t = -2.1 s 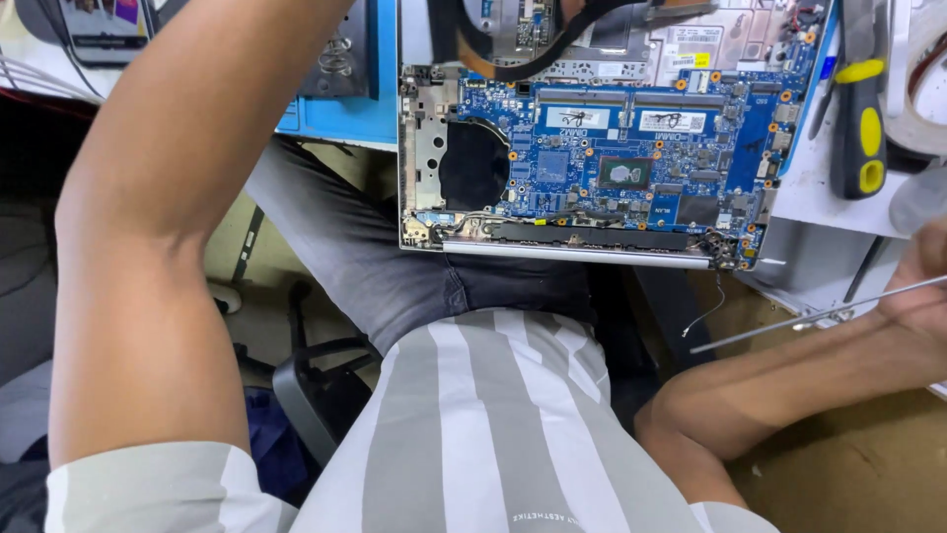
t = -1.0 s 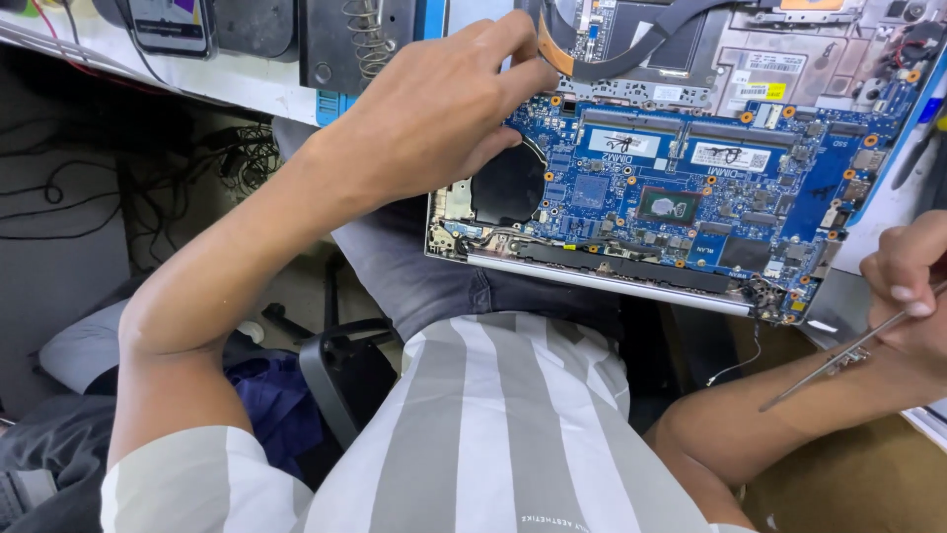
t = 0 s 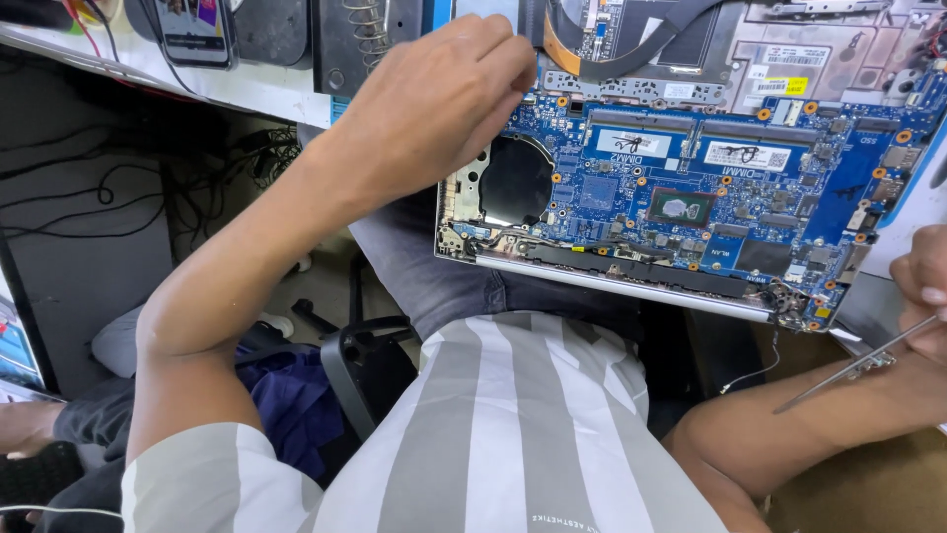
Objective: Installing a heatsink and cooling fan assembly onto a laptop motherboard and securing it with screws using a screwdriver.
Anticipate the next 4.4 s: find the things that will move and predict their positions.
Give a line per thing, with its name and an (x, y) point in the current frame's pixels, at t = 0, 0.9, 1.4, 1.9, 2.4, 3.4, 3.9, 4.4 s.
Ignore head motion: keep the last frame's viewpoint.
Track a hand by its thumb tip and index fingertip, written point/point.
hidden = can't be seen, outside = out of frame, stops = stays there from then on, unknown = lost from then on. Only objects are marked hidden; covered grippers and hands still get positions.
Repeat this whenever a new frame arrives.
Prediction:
red-handled screwdriver: (906, 335) outside outside (916, 288) (917, 297) (902, 293) (882, 301) (881, 298)
blue laptop motherboard: (681, 187) (681, 187) (717, 171) (700, 177) (696, 178) (696, 176) (688, 180) (688, 180)
left hand: (511, 81)/(510, 78) (512, 149)/(540, 67) (523, 129)/(527, 66) (528, 123)/(527, 84) (531, 123)/(522, 95) (527, 115)/(531, 86) (599, 204)/(607, 194) (626, 212)/(640, 238)
right hand: (921, 308)/(939, 276) outside outside (921, 181)/outside (879, 201)/(905, 171) (887, 202)/(923, 130) (869, 213)/(924, 124) (865, 211)/(921, 127)

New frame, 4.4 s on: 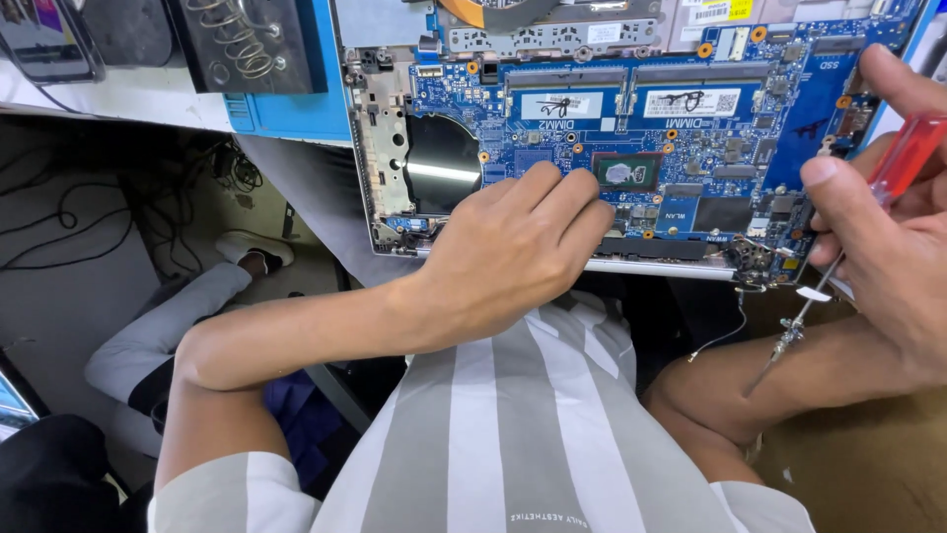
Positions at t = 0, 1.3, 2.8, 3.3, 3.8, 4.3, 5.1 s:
red-handled screwdriver: (843, 255) (832, 252) (823, 267) (810, 269) (810, 254) (821, 245) (856, 248)
blue laptop motherboard: (624, 152) (624, 152) (624, 152) (624, 152) (605, 142) (623, 138) (628, 126)
black cable with yellow tag: hidden (597, 239) (562, 238) (514, 223) (514, 223) (514, 223) hidden
left hand: (556, 197)/(574, 224) (592, 228)/(587, 232) (537, 221)/(549, 225) (423, 223)/(458, 160) (377, 159)/(390, 84) (380, 127)/(384, 84) (438, 93)/(423, 28)
right hand: (823, 158)/(882, 52) (785, 168)/(867, 52) (777, 181)/(770, 188) (773, 176)/(799, 222) (764, 171)/(780, 205) (778, 159)/(855, 35) (838, 152)/(899, 59)

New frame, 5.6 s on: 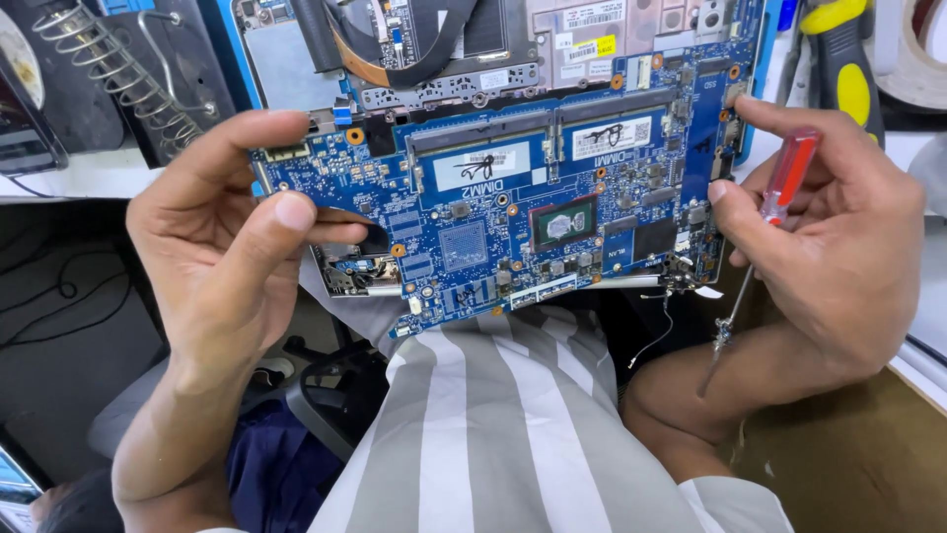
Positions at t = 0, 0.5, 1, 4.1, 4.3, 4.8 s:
red-handled screwdriver: (755, 259) (738, 244) (703, 240) hidden hidden hidden
blue laptop motherboard: (545, 201) (588, 201) (557, 203) hidden hidden hidden
thin cable with white tag: (417, 350) (417, 350) (417, 350) (410, 364) (439, 344) (438, 376)
left hand: (305, 200)/(289, 122) (288, 195)/(261, 116) (272, 204)/(252, 150) (446, 368)/(404, 311) (449, 312)/(455, 321) (426, 350)/(438, 351)
right hand: (722, 180)/(743, 102) (693, 180)/(709, 102) (653, 181)/(670, 105) unknown

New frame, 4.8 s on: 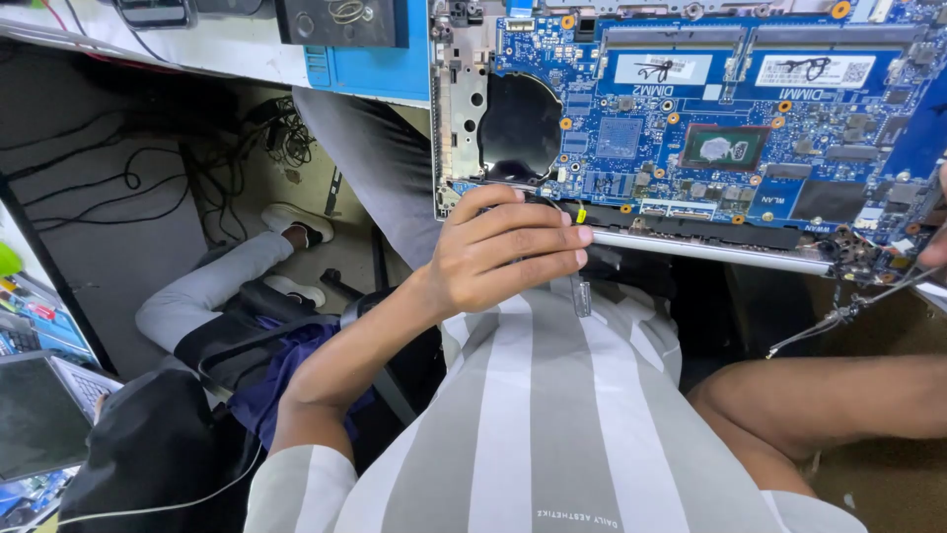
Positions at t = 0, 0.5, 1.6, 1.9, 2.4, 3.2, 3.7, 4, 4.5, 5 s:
red-handled screwdriver: hidden (908, 296) outside outside outside outside outside outside (917, 204) (931, 199)
blue laptop motherboard: hidden (746, 141) (750, 141) (739, 133) (744, 135) (733, 115) (727, 119) (740, 134) (697, 98) (706, 83)
thin cable with white tag: (577, 269) (555, 205) stops
left hand: (577, 242)/(586, 247) (547, 216)/(533, 150) (563, 283)/(570, 156) (557, 247)/(543, 154) (550, 276)/(554, 182) (563, 215)/(561, 154) (558, 225)/(564, 143) (564, 208)/(584, 156) (537, 188)/(541, 122) (549, 162)/(574, 100)

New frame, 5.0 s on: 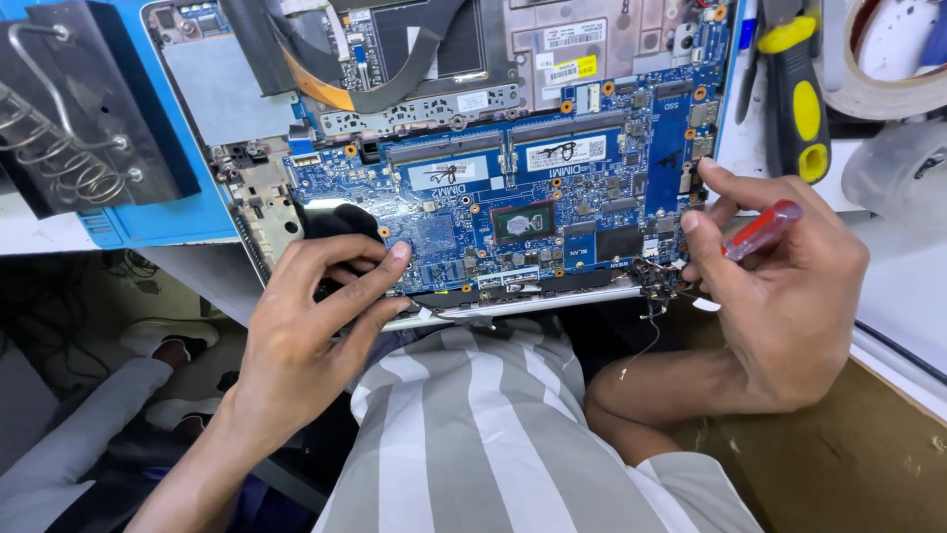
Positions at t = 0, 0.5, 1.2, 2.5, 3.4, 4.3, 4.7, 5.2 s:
red-handled screwdriver: (713, 262) (722, 269) (724, 285) (670, 416) (527, 355) (532, 372) (511, 408) (508, 384)
blue laptop motherboard: (518, 203) (518, 201) (515, 222) (492, 208) (431, 244) (437, 245) (443, 244) (433, 245)
black cable with yellow tag: hidden (444, 296) (444, 296) (444, 296) (433, 293) (428, 305) (409, 339) (407, 325)
left hand: (403, 298)/(404, 248) (395, 283)/(406, 244) (404, 286)/(400, 267) (432, 333)/(375, 261) (352, 298)/(347, 284) (346, 295)/(348, 301) (357, 297)/(353, 293) (357, 297)/(359, 295)
right hand: (692, 209)/(706, 170) (689, 232)/(705, 178) (678, 254)/(699, 255) (656, 375)/(638, 331) (495, 294)/(490, 299) (489, 323)/(497, 325) (475, 376)/(459, 356) (479, 335)/(467, 325)

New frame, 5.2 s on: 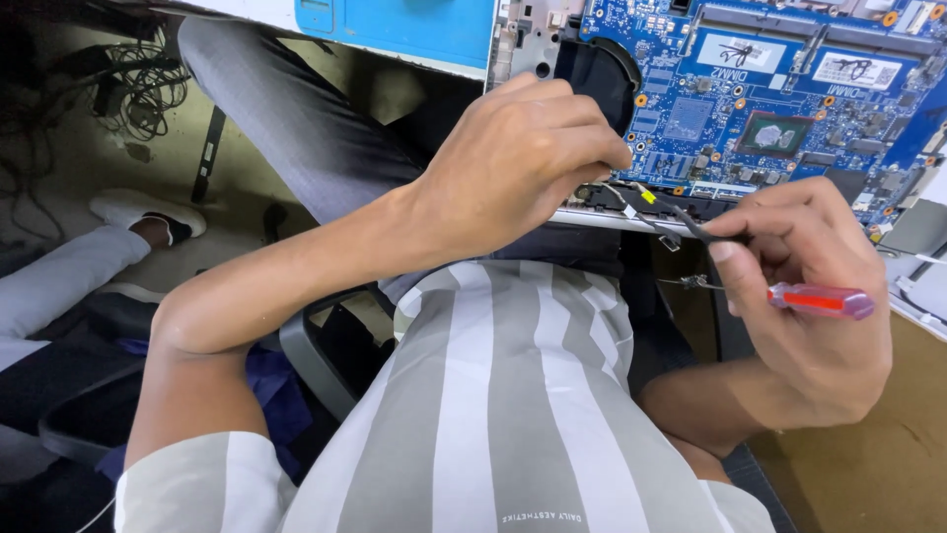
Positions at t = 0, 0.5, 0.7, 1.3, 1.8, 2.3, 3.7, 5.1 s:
red-handled screwdriver: (758, 293) (721, 284) (722, 288) (759, 279) (770, 302) (919, 314) outside outside
blue laptop motherboard: (777, 114) (775, 115) (775, 114) (771, 116) (782, 109) (843, 80) (738, 172) (764, 119)
black cable with yellow tag: (669, 207) (651, 218) (655, 219) (679, 210) (665, 234) (675, 193) stops
left hand: (608, 167)/(619, 163) (592, 144)/(616, 161) (594, 145)/(616, 161) (611, 159)/(619, 161) (618, 163)/(633, 161) (638, 167)/(664, 112) (583, 259)/(533, 175) (651, 148)/(616, 91)
right hand: (729, 239)/(716, 227) (661, 258)/(682, 256) (669, 255)/(686, 260) (727, 222)/(769, 238) (698, 276)/(719, 264) (907, 237)/(902, 198) (922, 164)/outside (928, 150)/outside

